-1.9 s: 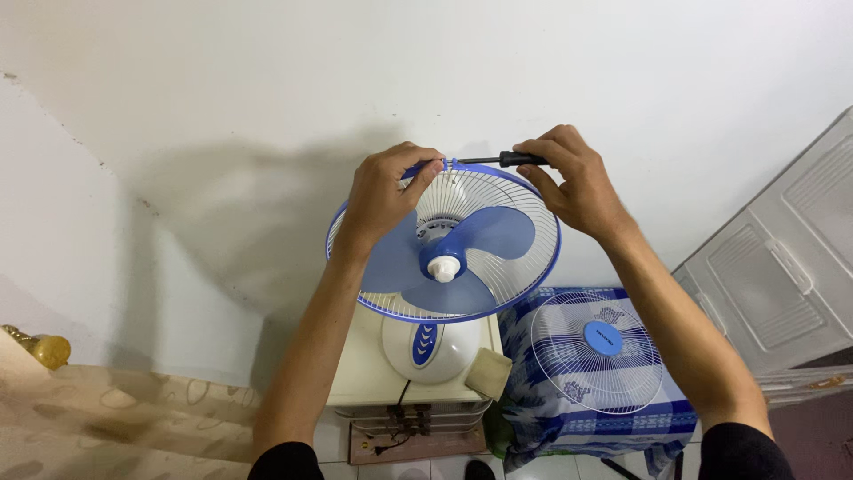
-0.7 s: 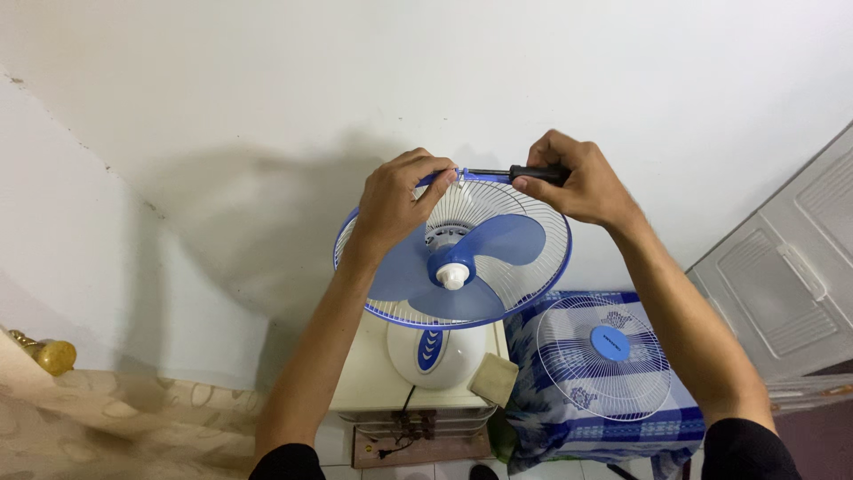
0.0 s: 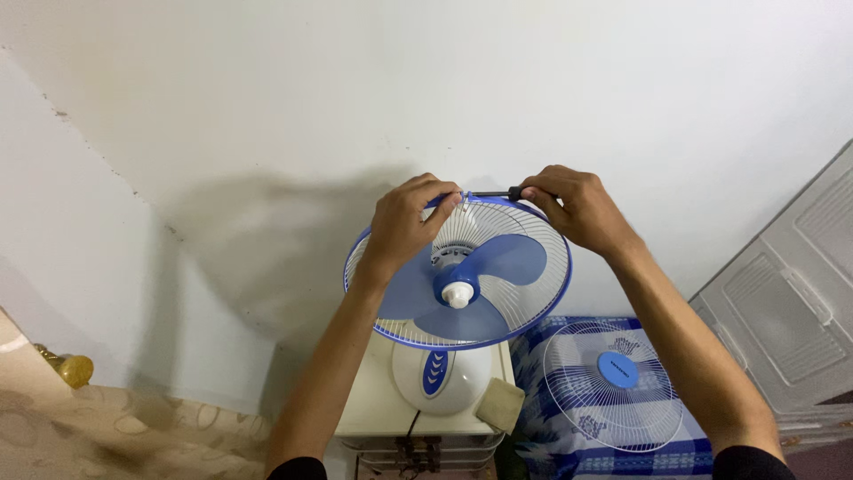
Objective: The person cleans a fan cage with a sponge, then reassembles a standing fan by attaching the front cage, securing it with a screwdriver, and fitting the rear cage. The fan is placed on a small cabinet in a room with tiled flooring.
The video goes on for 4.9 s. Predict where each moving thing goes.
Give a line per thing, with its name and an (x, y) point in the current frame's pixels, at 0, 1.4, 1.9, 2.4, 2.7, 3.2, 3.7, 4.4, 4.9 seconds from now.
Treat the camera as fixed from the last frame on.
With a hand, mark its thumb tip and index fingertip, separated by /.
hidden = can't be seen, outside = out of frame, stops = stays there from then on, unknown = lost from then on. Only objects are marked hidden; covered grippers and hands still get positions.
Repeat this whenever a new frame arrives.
right hand: (520, 194)/(519, 188) (507, 203)/(514, 196) (509, 203)/(515, 202) (507, 205)/(518, 199) (510, 204)/(511, 195) (509, 192)/(524, 207) (509, 213)/(525, 196) (513, 208)/(514, 196) (513, 203)/(514, 199)

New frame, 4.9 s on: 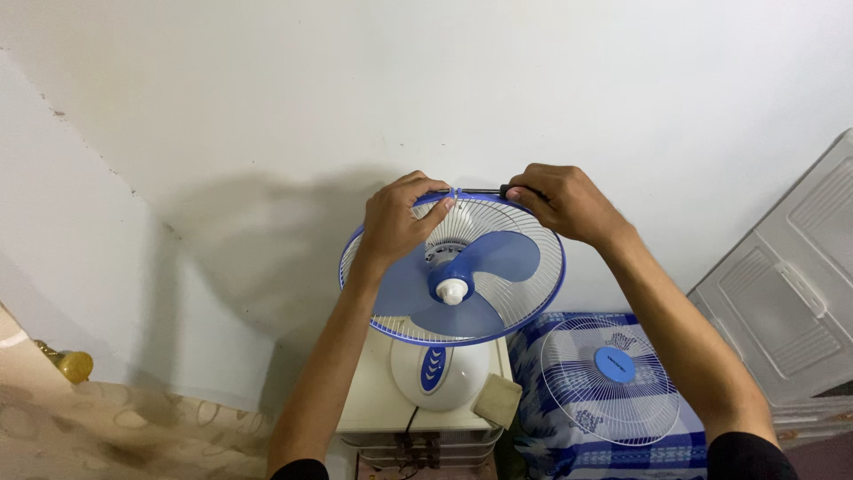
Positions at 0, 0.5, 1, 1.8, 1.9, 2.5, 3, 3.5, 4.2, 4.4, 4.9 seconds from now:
black-handled screwdriver: (505, 191) (505, 188) (505, 185) (509, 185) (521, 183) (435, 296) (364, 382) (362, 389) (374, 396) stops
left hand: (454, 201)/(448, 192) (452, 200)/(446, 190) (452, 198)/(447, 188) (455, 195)/(450, 184) (455, 194)/(449, 181) (383, 298)/(381, 287) (367, 378)/(368, 370) (352, 387)/(352, 379) (363, 400)/(363, 393) (358, 398)/(356, 388) (434, 404)/(412, 367)
right hand: (507, 195)/(509, 191) (506, 200)/(513, 184) (511, 197)/(517, 186) (509, 200)/(517, 174) (522, 194)/(528, 180) (447, 314)/(447, 303) (370, 388)/(369, 370) (380, 398)/(381, 384) (393, 402)/(394, 384) (399, 401)/(400, 384) (468, 414)/(479, 371)

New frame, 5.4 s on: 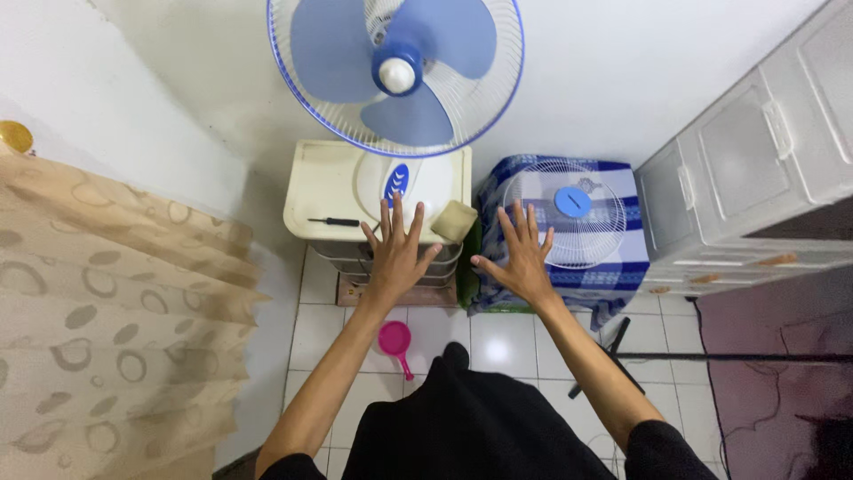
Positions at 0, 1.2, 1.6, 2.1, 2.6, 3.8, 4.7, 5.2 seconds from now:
white wire fan cage with blue hub: (565, 213) (565, 213) (565, 213) (568, 212) (565, 194) (448, 243) (325, 242) (274, 212)
left hand: (441, 247)/(421, 203) (561, 306)/(529, 267) (582, 250)/(549, 229) (567, 226)/(537, 228) (560, 197)/(548, 199) (386, 313)/(326, 305) (242, 287)/(225, 276) (186, 252)/(174, 240)
right hand: (473, 262)/(502, 210) (633, 338)/(659, 296) (651, 265)/(664, 237) (621, 219)/(633, 214) (617, 217)/(626, 219) (551, 234)/(543, 221) (424, 200)/(418, 200) (327, 219)/(323, 201)

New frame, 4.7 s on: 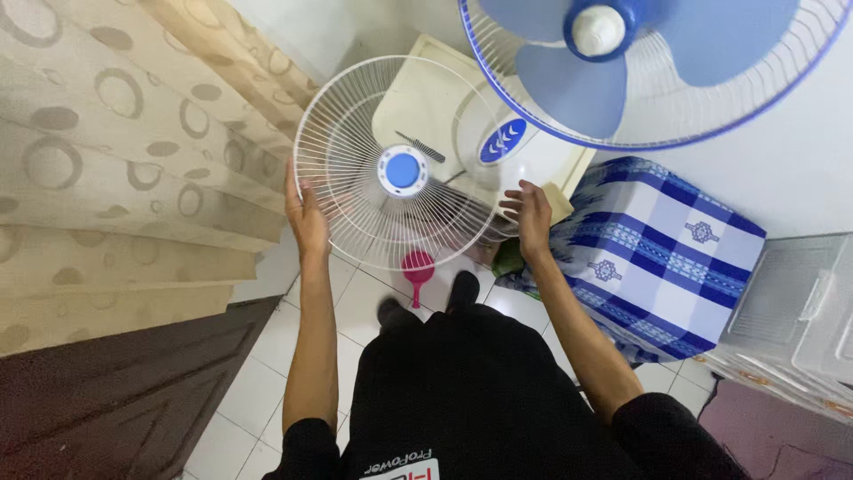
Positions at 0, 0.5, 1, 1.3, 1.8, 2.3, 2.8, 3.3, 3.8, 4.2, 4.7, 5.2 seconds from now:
black-handled screwdriver: (420, 147) (409, 139) (452, 153) (450, 168) (411, 163) (410, 159) (412, 157) (405, 142) (414, 157) (409, 155) (417, 166) (437, 160)
white wire fan cage with blue hub: (401, 167) (364, 102) (374, 113) (393, 134) (418, 142) (416, 137) (417, 136) (418, 133) (420, 135) (420, 136) (421, 147) (418, 145)
left hand: (305, 174)/(293, 151) (265, 101)/(258, 80) (279, 90)/(279, 69) (308, 104)/(308, 83) (338, 116)/(340, 95) (338, 110)/(342, 90) (344, 112)/(349, 91) stops
right hand: (526, 184)/(518, 179) (415, 143)/(421, 122) (448, 158)/(455, 150) (449, 181)/(457, 173) (411, 172)/(418, 167) (409, 164)/(416, 163) (415, 155)/(418, 171) (405, 151)/(406, 139) (415, 160)/(417, 175) (406, 156)/(413, 163) (409, 166)/(418, 169) (439, 160)/(441, 168)

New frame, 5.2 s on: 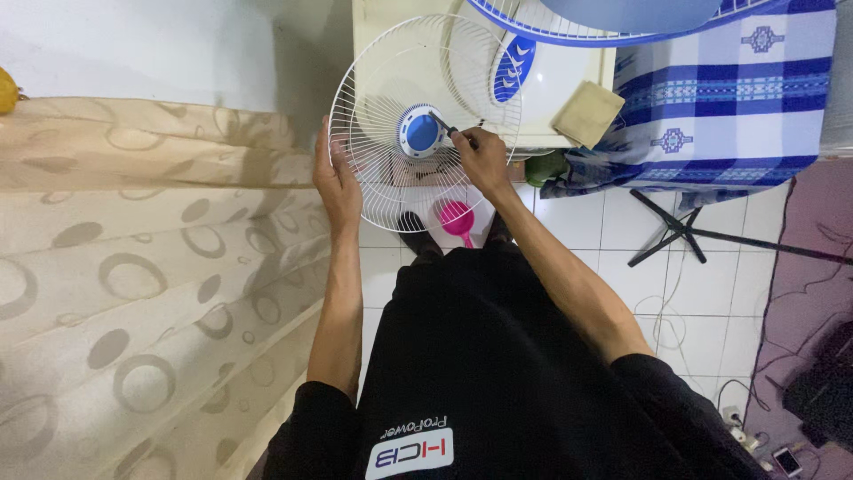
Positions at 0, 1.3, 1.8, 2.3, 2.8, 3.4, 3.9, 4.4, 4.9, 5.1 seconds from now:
left hand: (336, 143)/(327, 115) (342, 139)/(334, 110) (349, 139)/(340, 110) (351, 136)/(344, 108) (353, 139)/(347, 111) stops
right hand: (456, 132)/(459, 137) (446, 135)/(458, 134) (453, 134)/(468, 136) (456, 134)/(470, 137) (460, 139)/(471, 132) (463, 137)/(471, 129) (463, 142)/(467, 132) (465, 122)/(474, 136) stops

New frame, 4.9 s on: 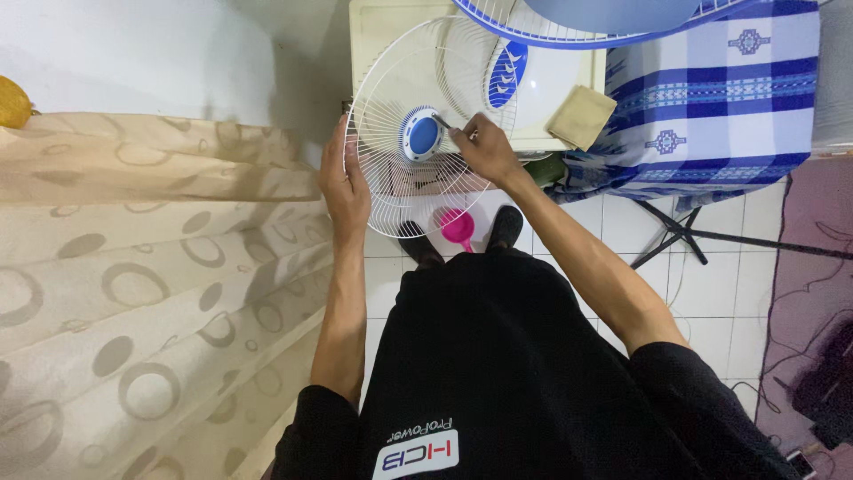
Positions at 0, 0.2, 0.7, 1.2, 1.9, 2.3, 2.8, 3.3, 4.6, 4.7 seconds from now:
black-handled screwdriver: (452, 131) (457, 131) (453, 133) (452, 136) (451, 132) (449, 135) (463, 175) (446, 168) (440, 156) (439, 155)
left hand: (351, 144)/(344, 119) (354, 145)/(347, 118) (353, 146)/(346, 118) (350, 142)/(343, 114) (347, 146)/(340, 119) (346, 146)/(337, 120) (335, 148)/(325, 121) stops
right hand: (453, 130)/(468, 138) (455, 136)/(471, 143) (453, 126)/(458, 147) (452, 123)/(451, 152) (444, 137)/(459, 138) (449, 120)/(447, 146) (454, 173)/(460, 180) (444, 164)/(444, 188) (439, 163)/(451, 168) (437, 166)/(450, 164)

